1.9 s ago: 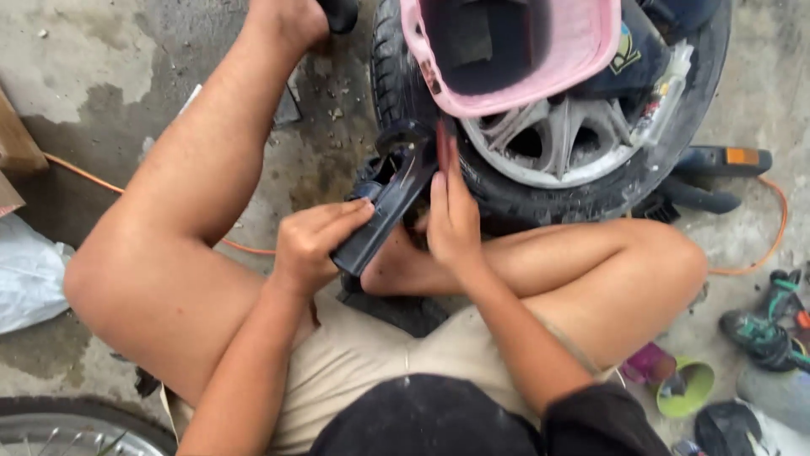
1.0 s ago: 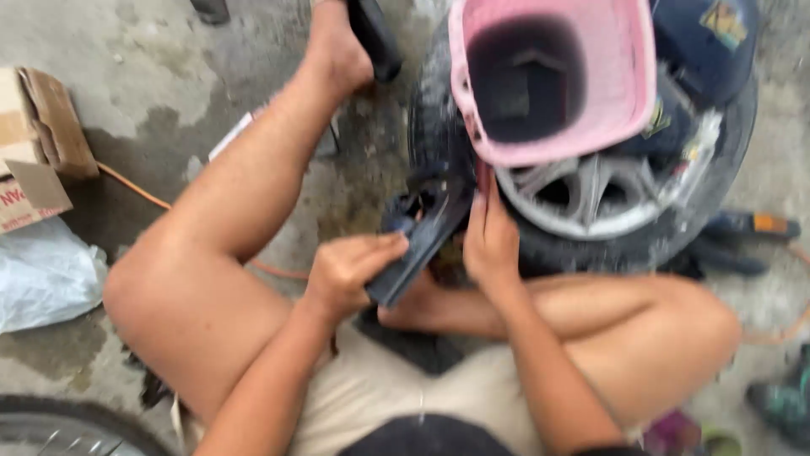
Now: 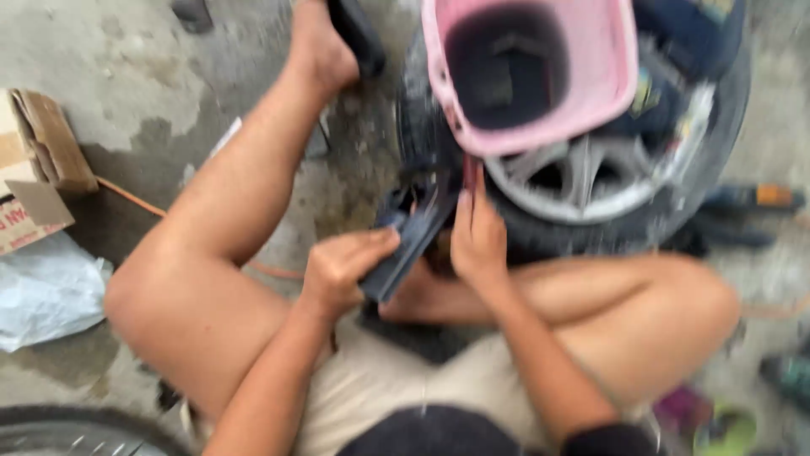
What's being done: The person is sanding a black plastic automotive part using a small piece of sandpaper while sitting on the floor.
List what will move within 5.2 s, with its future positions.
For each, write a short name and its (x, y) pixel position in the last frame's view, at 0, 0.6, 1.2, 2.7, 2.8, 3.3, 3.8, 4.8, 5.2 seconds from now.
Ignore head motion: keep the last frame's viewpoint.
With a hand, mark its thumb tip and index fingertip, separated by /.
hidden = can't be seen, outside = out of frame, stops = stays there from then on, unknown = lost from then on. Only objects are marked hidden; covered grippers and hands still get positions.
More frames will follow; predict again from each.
reddish-brown sandpaper piece: (471, 175) (459, 177) (431, 206) (466, 168) (469, 167) (469, 170) (472, 170) (495, 169) (465, 168)
right hand: (463, 196)/(475, 165) (455, 209)/(465, 170) (433, 243)/(434, 199) (463, 196)/(471, 161) (463, 196)/(473, 162) (464, 198)/(472, 167) (462, 196)/(473, 165) (494, 201)/(502, 160) (467, 205)/(463, 164)

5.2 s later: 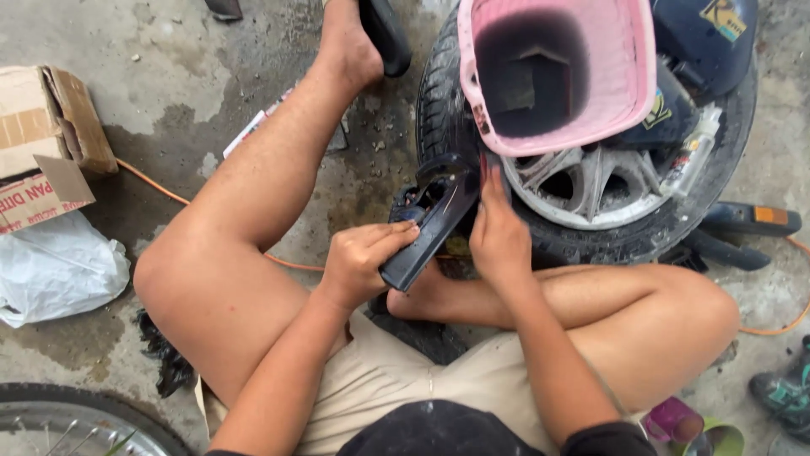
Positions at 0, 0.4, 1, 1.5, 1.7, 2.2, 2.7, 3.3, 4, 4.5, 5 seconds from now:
reddish-brown sandpaper piece: (487, 175) (464, 187) (462, 203) (477, 172) (480, 172) (464, 201) (462, 202) (435, 235) (475, 175) (482, 170) (446, 212)
left hand: (411, 245)/(417, 234) (404, 242)/(412, 229) (405, 244)/(413, 232) (417, 248)/(414, 224) (412, 273)/(415, 231) (408, 254)/(414, 238) (405, 251)/(412, 237) (408, 256)/(411, 233) (419, 260)/(412, 234) (414, 251)/(414, 231) (408, 250)/(410, 232)
right hand: (487, 210)/(486, 171) (453, 250)/(459, 191) (448, 269)/(456, 207) (462, 237)/(477, 180) (467, 237)/(477, 176) (453, 271)/(465, 203) (445, 278)/(457, 215) (422, 311)/(442, 238) (457, 249)/(478, 181) (464, 240)/(480, 170) (437, 300)/(450, 216)

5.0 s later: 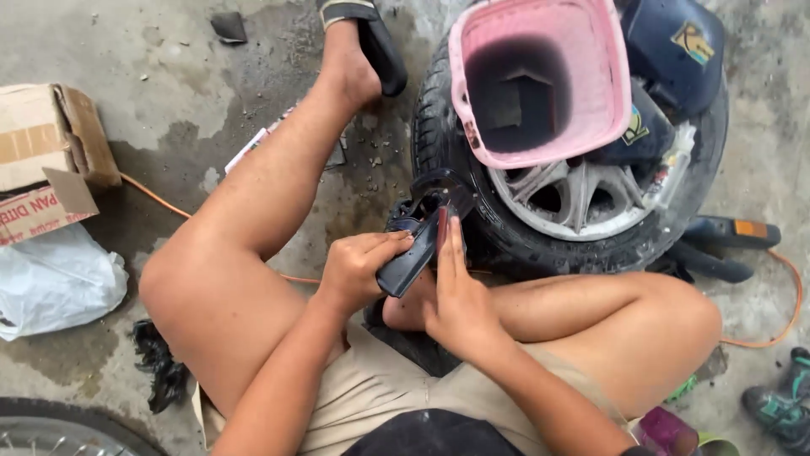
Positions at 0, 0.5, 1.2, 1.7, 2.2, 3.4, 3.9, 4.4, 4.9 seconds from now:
black plastic automotive part: (423, 236) (428, 227) (428, 225) (420, 230) (426, 228) (441, 223) stops
reddish-brown sandpaper piece: (444, 225) (426, 246) (394, 260) (439, 219) (429, 232) (502, 218) (500, 205) (546, 175) (509, 104)
left hand: (408, 259)/(410, 243) (405, 251)/(410, 243) (399, 250)/(388, 197) (406, 250)/(389, 195) (408, 251)/(393, 197) (438, 257)/(463, 227) (430, 256)/(439, 211) (428, 252)/(442, 214) (418, 258)/(436, 215)
right hand: (435, 310)/(447, 229) (415, 320)/(430, 247) (400, 336)/(404, 258) (426, 299)/(447, 205) (410, 302)/(438, 226) (491, 246)/(501, 199) (489, 232)/(500, 183) (549, 200)/(538, 154) (518, 134)/(504, 93)

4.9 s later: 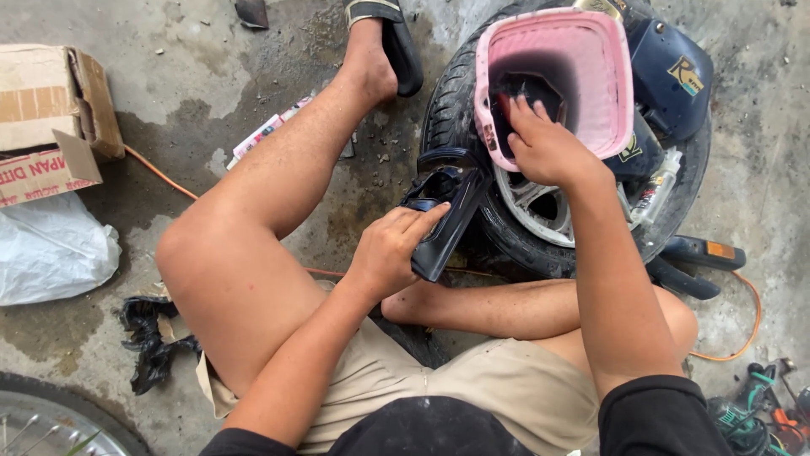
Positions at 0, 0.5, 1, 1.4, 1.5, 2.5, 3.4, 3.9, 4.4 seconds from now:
reddish-brown sandpaper piece: (513, 111) (538, 91) (530, 152) (479, 258) (474, 269) (483, 217) (473, 214) (484, 176) (449, 252)
left hand: (424, 246)/(445, 205) (422, 242)/(443, 198) (427, 240)/(444, 193) (429, 234)/(444, 188) (429, 231)/(445, 188) (439, 232)/(463, 199) (450, 247)/(464, 206) (436, 239)/(453, 200) (428, 250)/(443, 192)
right hand: (519, 139)/(507, 101) (531, 138)/(541, 90) (533, 195)/(532, 145) (495, 292)/(481, 253) (489, 304)/(474, 266) (489, 252)/(487, 215) (423, 259)/(470, 206) (469, 185)/(480, 165) (430, 302)/(448, 241)

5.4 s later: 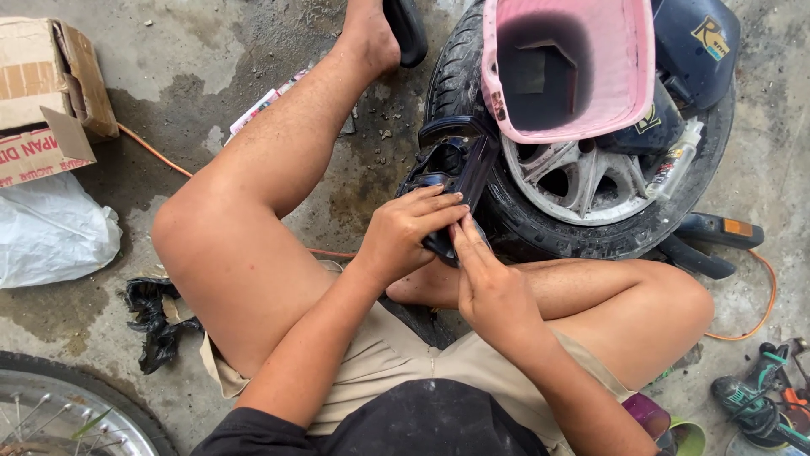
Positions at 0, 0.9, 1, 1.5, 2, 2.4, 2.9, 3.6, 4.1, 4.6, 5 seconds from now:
black plastic automotive part: (453, 182) (450, 185) (450, 183) (441, 184) (444, 185) (453, 224) (473, 228) (471, 219) (470, 220) (471, 219) (464, 216)
reddish-brown sandpaper piece: (457, 232) (451, 223) (460, 207) (484, 155) (464, 190) (546, 183) (582, 176) (659, 174) (658, 176) (657, 176) (609, 176)
left hand: (446, 222)/(465, 210) (444, 227)/(444, 167) (442, 235)/(444, 168) (433, 233)/(442, 169) (423, 236)/(434, 163) (420, 237)/(440, 194) (436, 254)/(452, 226) (432, 249)/(441, 208) (429, 248)/(439, 210) (432, 250)/(440, 213) (415, 234)/(432, 202)
right hand: (470, 266)/(449, 226) (451, 270)/(442, 225) (447, 250)/(449, 207) (452, 183)/(474, 155) (422, 238)/(456, 187) (536, 201)/(543, 183) (545, 191)/(581, 163) (583, 198)/(662, 164) (596, 202)/(659, 169) (597, 204)/(657, 166) (569, 196)/(606, 158)

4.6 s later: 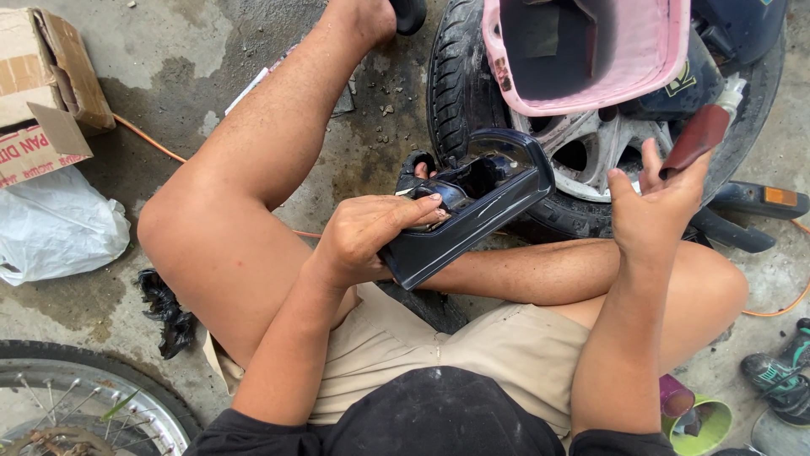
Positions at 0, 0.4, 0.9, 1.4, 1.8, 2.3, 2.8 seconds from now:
black plastic automotive part: (471, 205) (463, 201) (456, 201) (416, 171) (407, 148) (474, 111) (443, 163)
reddish-brown sandpaper piece: (696, 141) (637, 144) (575, 167) (535, 179) (519, 185) (549, 188) (531, 180)
left hand: (429, 239)/(434, 201) (409, 223)/(427, 187) (414, 197)/(411, 154) (392, 179)/(359, 123) (439, 150)/(371, 103) (494, 153)/(456, 93) (447, 161)/(419, 119)
right hand: (622, 174)/(696, 129) (589, 169)/(633, 123) (531, 209)/(569, 150) (483, 216)/(529, 159) (474, 218)/(511, 167) (509, 228)/(539, 171) (482, 236)/(533, 165)

